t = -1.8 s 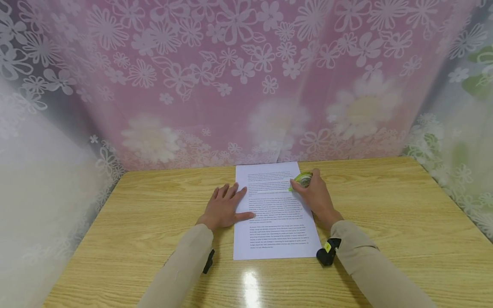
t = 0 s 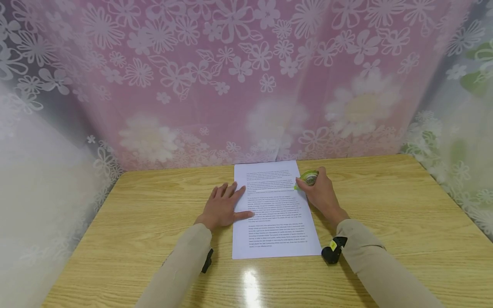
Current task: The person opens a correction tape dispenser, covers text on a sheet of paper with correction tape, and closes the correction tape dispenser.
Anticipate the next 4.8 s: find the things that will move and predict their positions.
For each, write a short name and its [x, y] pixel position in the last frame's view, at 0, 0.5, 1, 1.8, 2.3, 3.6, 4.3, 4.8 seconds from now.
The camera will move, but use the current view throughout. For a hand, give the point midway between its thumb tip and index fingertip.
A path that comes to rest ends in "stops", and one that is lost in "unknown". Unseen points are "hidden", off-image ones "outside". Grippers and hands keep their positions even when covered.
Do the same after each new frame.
green correction tape dispenser: [308, 178] [309, 178] [310, 178] [312, 176] [268, 177] [259, 182] stops
right hand: [310, 176] [311, 176] [312, 176] [316, 169] [268, 174] [260, 178] stops

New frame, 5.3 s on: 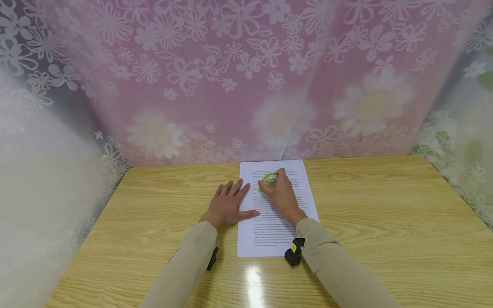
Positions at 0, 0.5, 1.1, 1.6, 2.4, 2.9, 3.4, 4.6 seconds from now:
green correction tape dispenser: [270, 180] [273, 180] [277, 180] [281, 179] [286, 180] stops
right hand: [271, 178] [274, 179] [278, 178] [281, 178] [287, 177] [285, 177] [284, 178] [288, 178]

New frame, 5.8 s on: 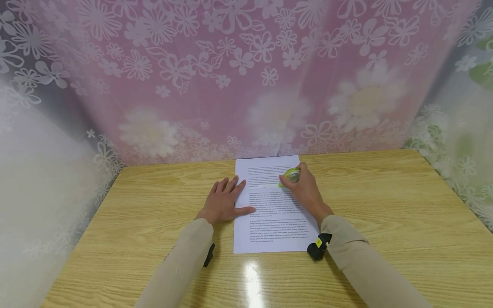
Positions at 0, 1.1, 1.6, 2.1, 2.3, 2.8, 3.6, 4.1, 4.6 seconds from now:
green correction tape dispenser: [291, 175] [298, 175] [301, 175] [305, 175] [306, 175] [308, 175] [310, 175] [317, 174] [316, 173]
right hand: [291, 174] [298, 174] [302, 173] [305, 173] [306, 174] [308, 174] [310, 174] [321, 167] [320, 166]

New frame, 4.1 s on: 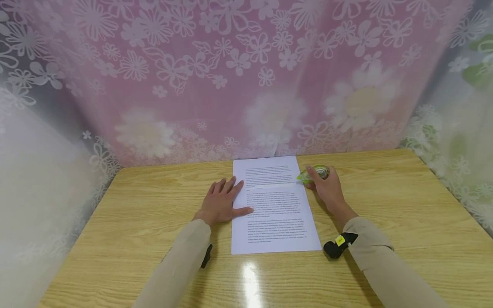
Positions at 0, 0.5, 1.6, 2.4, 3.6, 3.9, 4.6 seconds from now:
green correction tape dispenser: [314, 174] [313, 173] [268, 178] [259, 179] [257, 179] [259, 179] [261, 178]
right hand: [318, 167] [317, 166] [268, 172] [258, 176] stops

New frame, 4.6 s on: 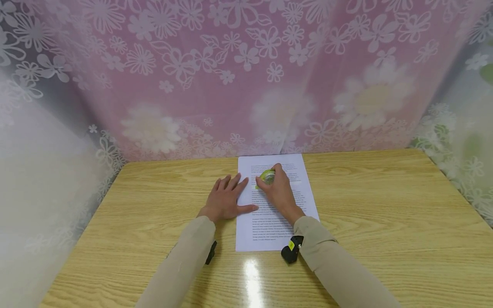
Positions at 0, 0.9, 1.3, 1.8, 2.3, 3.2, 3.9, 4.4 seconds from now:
green correction tape dispenser: [267, 176] [269, 176] [272, 174] [277, 172] [280, 172] [280, 176] stops
right hand: [268, 175] [270, 173] [283, 166] [285, 165] [291, 165] [291, 169] stops

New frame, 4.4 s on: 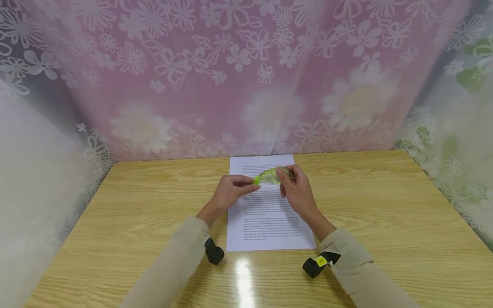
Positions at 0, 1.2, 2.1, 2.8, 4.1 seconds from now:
green correction tape dispenser: [272, 176] [273, 178] [271, 182] [299, 171] [317, 185]
left hand: [263, 185] [261, 184] [256, 179] [243, 173] unknown
right hand: [283, 171] [278, 173] [276, 180] [302, 171] [322, 186]

